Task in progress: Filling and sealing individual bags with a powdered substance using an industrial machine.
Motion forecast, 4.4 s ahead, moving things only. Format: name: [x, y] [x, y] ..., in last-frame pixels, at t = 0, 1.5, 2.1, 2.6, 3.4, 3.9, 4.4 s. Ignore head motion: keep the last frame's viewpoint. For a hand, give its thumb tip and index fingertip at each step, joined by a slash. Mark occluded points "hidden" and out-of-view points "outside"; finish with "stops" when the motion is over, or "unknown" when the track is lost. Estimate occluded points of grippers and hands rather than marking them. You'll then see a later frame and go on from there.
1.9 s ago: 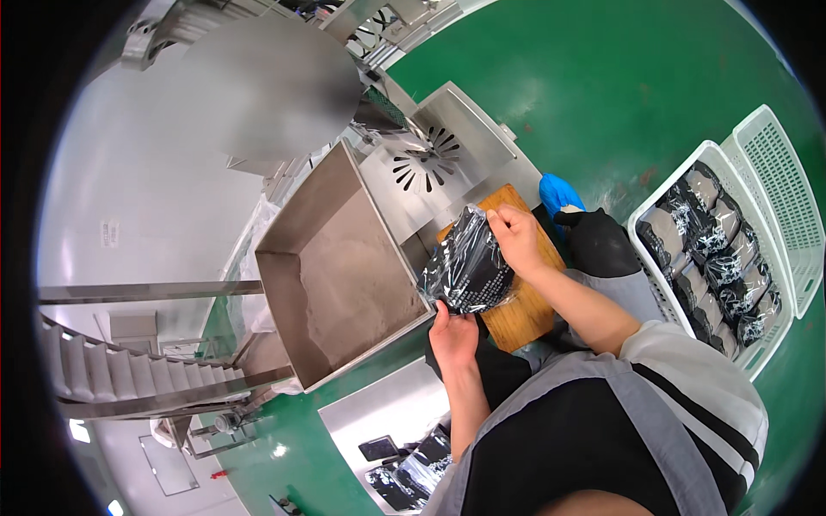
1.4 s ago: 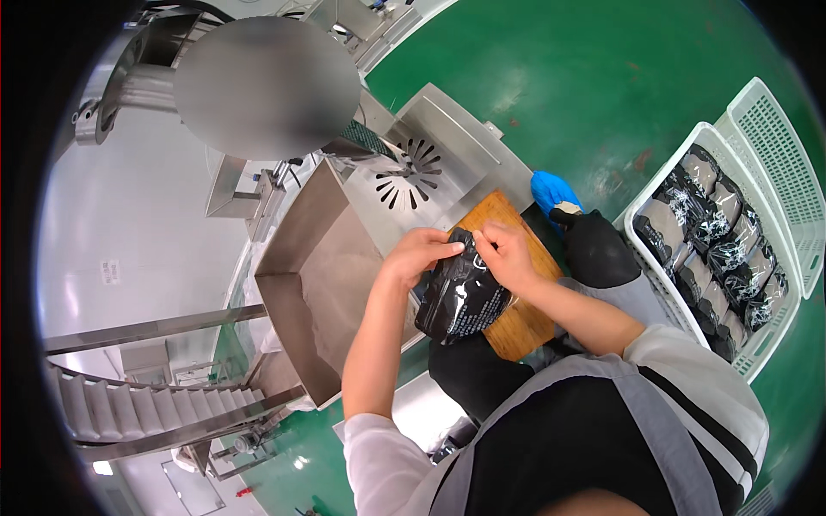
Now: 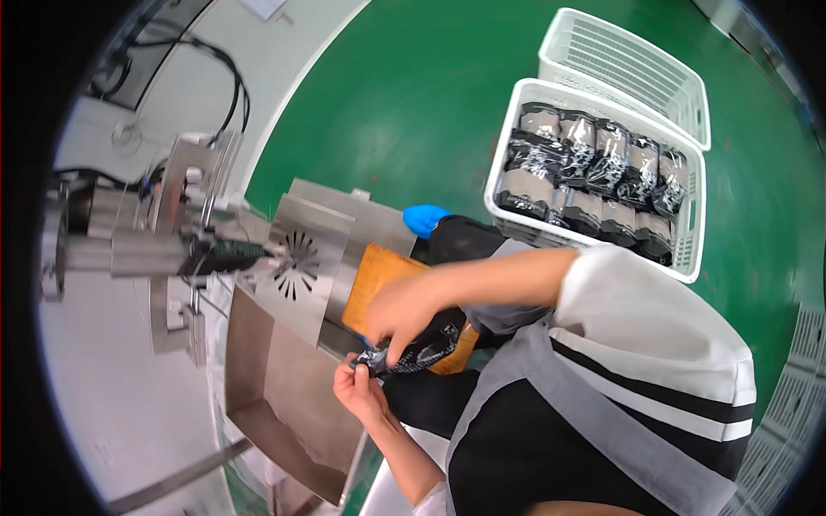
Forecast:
black printed pouch with clear window: [421, 346] [603, 179] [573, 195] hidden hidden hidden hidden
black printed pouch with clear window: outside outside outside outside [356, 510] [308, 430] [304, 413]
left hand: [362, 363]/[359, 370] [382, 242]/[383, 261] [425, 481]/[423, 486] [478, 470]/[487, 479] [394, 410]/[391, 412] [377, 349]/[377, 363] [339, 346]/[346, 362]
right hand: [395, 358]/[394, 337] [567, 120]/[571, 133] [562, 186]/[556, 173] [461, 171]/[448, 170] [420, 418]/[362, 422] [388, 344]/[380, 338] [343, 311]/[329, 313]

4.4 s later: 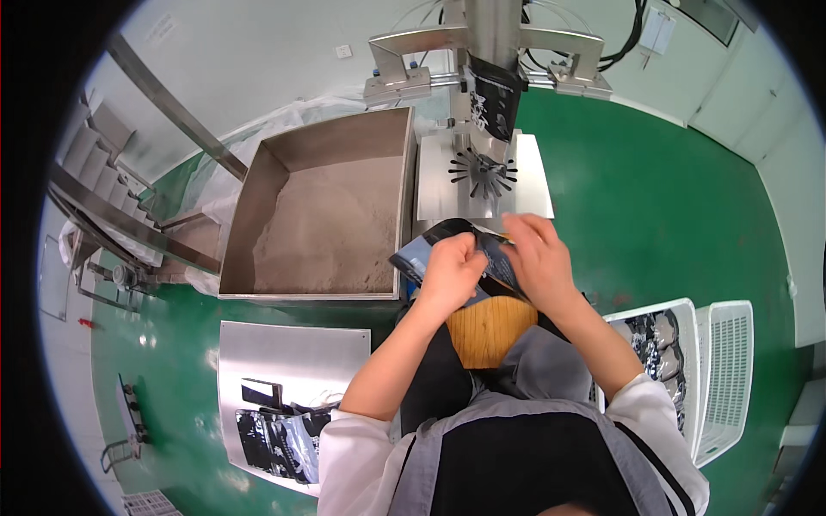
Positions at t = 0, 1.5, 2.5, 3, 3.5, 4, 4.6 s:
black printed pouch with clear window: [493, 103] [493, 103] [493, 103] [493, 103] [493, 103] [486, 123] [497, 272]
black printed pouch with clear window: [452, 255] [540, 265] [489, 233] [517, 230] [585, 202] [545, 211] [590, 362]
left hand: [483, 255]/[473, 267] [580, 364]/[580, 359] [391, 202]/[403, 215] [449, 229]/[449, 238] [418, 128]/[419, 129] [506, 184]/[471, 147] [512, 310]/[470, 283]
right hand: [520, 248]/[517, 236] [484, 124]/[480, 130] [565, 265]/[549, 245] [564, 255]/[579, 248] [551, 164]/[551, 142] [493, 127]/[510, 136] [516, 315]/[538, 310]

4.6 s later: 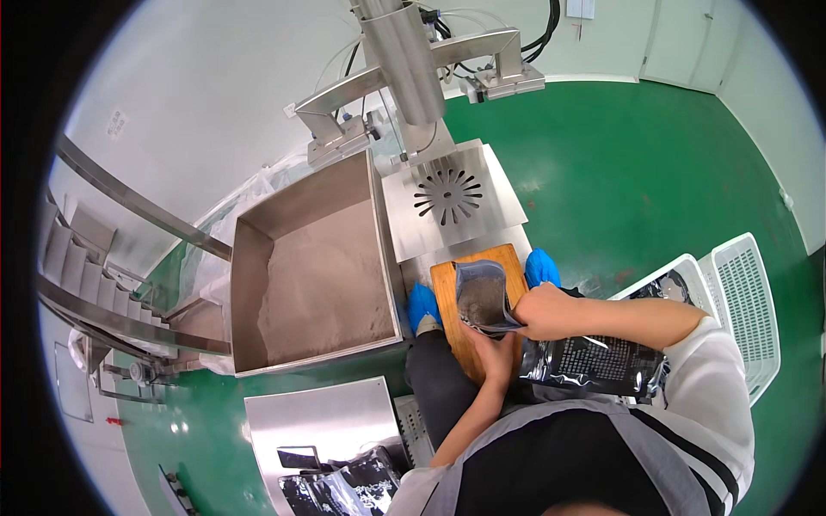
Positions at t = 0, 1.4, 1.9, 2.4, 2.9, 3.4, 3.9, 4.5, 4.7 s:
black printed pouch with clear window: [594, 365] [446, 143] [450, 136] [436, 134] stops
left hand: [513, 327]/[466, 313] [424, 152]/[416, 142] [429, 202]/[428, 201] [378, 221]/[371, 220] [459, 286]/[469, 263] [443, 287]/[452, 284] [474, 338]/[468, 307] [474, 325]/[474, 312] [460, 319]/[464, 310]
right hand: [513, 336]/[534, 325] [464, 143]/[478, 151] [468, 142]/[481, 156] [555, 219]/[553, 221] [476, 280]/[458, 258] [454, 323]/[467, 320] [514, 345]/[520, 331] [526, 304]/[516, 288] [518, 294]/[513, 294]

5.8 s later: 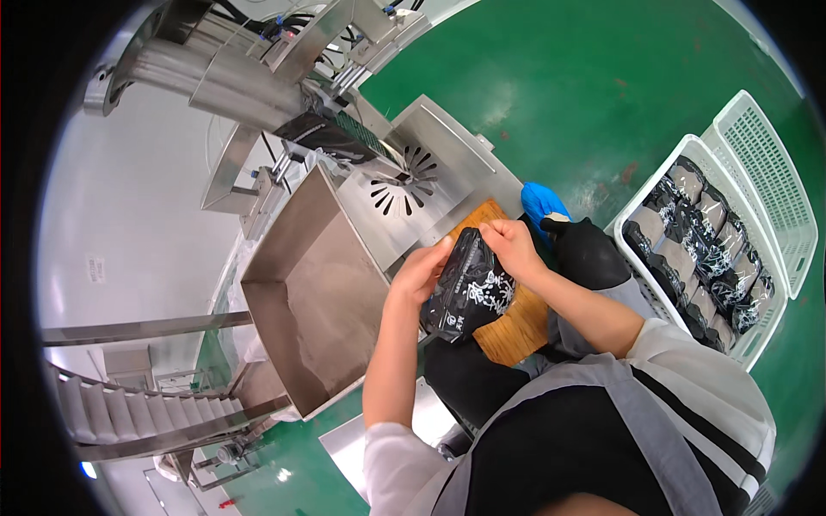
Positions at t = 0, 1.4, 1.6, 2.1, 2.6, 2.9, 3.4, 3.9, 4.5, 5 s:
black printed pouch with clear window: [469, 286] [487, 289] [493, 311] [578, 325] [738, 284] [702, 287] [715, 275] hidden hidden hidden
black printed pouch with clear window: [417, 508] [417, 508] [417, 508] [417, 508] [417, 508] [417, 508] [417, 508] [438, 506] [458, 507] outside
left hand: [447, 240]/[454, 249] [438, 319]/[438, 318] [433, 314]/[427, 319] [513, 316]/[490, 322] [695, 240]/[687, 248] [639, 233]/[634, 233] [412, 417]/[402, 419] [471, 466]/[477, 471] [447, 488]/[452, 491] [453, 411]/[440, 424]
right hand: [484, 226]/[498, 247] [512, 238]/[518, 247] [503, 291]/[494, 253] [631, 319]/[635, 307] [775, 279]/[775, 290] [713, 274]/[723, 265] [719, 272]/[722, 263] [613, 203]/[599, 191] [579, 258]/[565, 252] [466, 412]/[421, 413]

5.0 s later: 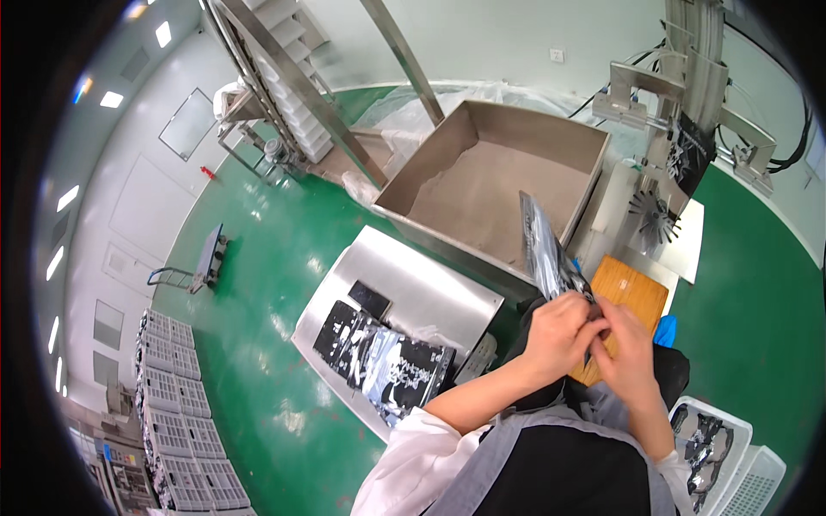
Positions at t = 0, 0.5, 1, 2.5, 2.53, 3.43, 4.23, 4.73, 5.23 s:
black printed pouch with clear window: [552, 264] [600, 247] [576, 250] [612, 279] [612, 278] [656, 298] [667, 285] [694, 236] [721, 259]
left hand: [608, 322]/[592, 318] [645, 291]/[632, 293] [631, 277]/[626, 279] [620, 291]/[613, 301] [620, 293]/[612, 302] [650, 406]/[651, 397] [621, 210]/[624, 228] [642, 221]/[640, 229] [626, 171]/[620, 157]
right hand: [596, 335]/[598, 298] [640, 293]/[644, 283] [636, 283]/[641, 273] [618, 303]/[627, 307] [623, 301]/[630, 304] [620, 282]/[642, 261] [686, 341]/[698, 316] [730, 305]/[737, 302] [702, 215]/[711, 209]

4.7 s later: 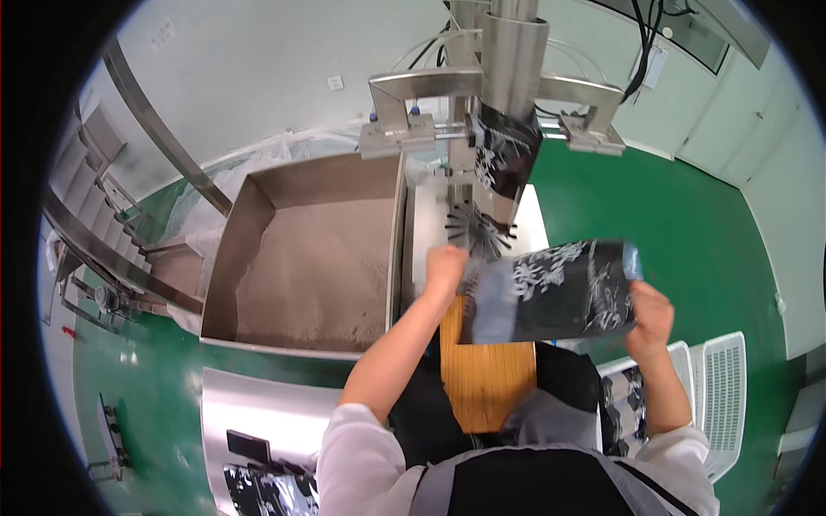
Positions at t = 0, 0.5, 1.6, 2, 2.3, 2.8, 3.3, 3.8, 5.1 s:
black printed pouch with clear window: [503, 157] [503, 157] [493, 362] [500, 365] [500, 365] [500, 365] [500, 365] [500, 365] [501, 372]
black printed pouch with clear window: [549, 294] [586, 266] [621, 400] [602, 311] [602, 310] [575, 242] [515, 164] [507, 161] [506, 167]
left hand: [465, 246]/[467, 256] [426, 194]/[415, 181] [486, 386]/[460, 356] [498, 177]/[465, 146] [523, 116]/[476, 100] [502, 170]/[522, 177] [471, 155]/[473, 154] [423, 178]/[414, 171] [477, 395]/[458, 370]
right hand: [620, 318]/[628, 310] [537, 212]/[545, 197] [550, 373]/[550, 369] [540, 248]/[540, 242] [552, 276]/[554, 270] [537, 172]/[531, 171] [525, 173]/[539, 161] [514, 174]/[524, 195] [523, 341]/[511, 329]

